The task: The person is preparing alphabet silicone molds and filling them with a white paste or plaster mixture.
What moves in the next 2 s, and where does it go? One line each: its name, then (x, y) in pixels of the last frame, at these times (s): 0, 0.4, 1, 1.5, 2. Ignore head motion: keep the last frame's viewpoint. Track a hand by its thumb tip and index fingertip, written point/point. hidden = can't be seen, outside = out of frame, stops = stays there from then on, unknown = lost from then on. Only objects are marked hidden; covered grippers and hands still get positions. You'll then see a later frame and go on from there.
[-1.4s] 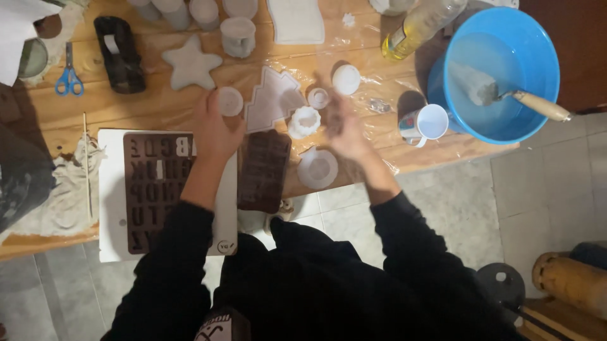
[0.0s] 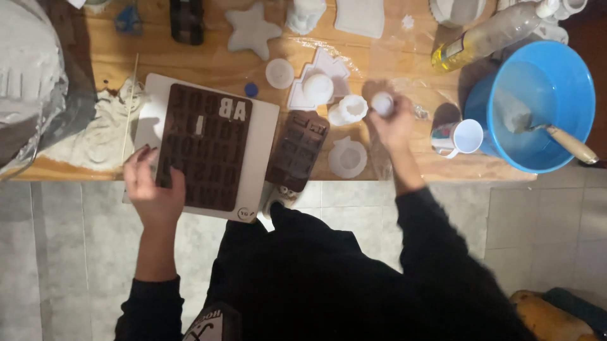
brown alphabet silicone mold: (204, 147) (203, 156) (193, 156) (192, 177) (363, 175)
white rectangular board: (202, 148) (185, 168) stops
small translucent cup mold: (382, 103) (343, 150) (334, 140) (334, 140) hidden
left hand: (170, 167)/(156, 150) (131, 189)/(126, 181) (156, 136)/(156, 129) (158, 152)/(156, 151) (308, 155)/(303, 152)
right hand: (372, 111)/(390, 97) (333, 162)/(353, 146) (246, 164)/(253, 158) (246, 163)/(247, 162) (409, 168)/(409, 166)

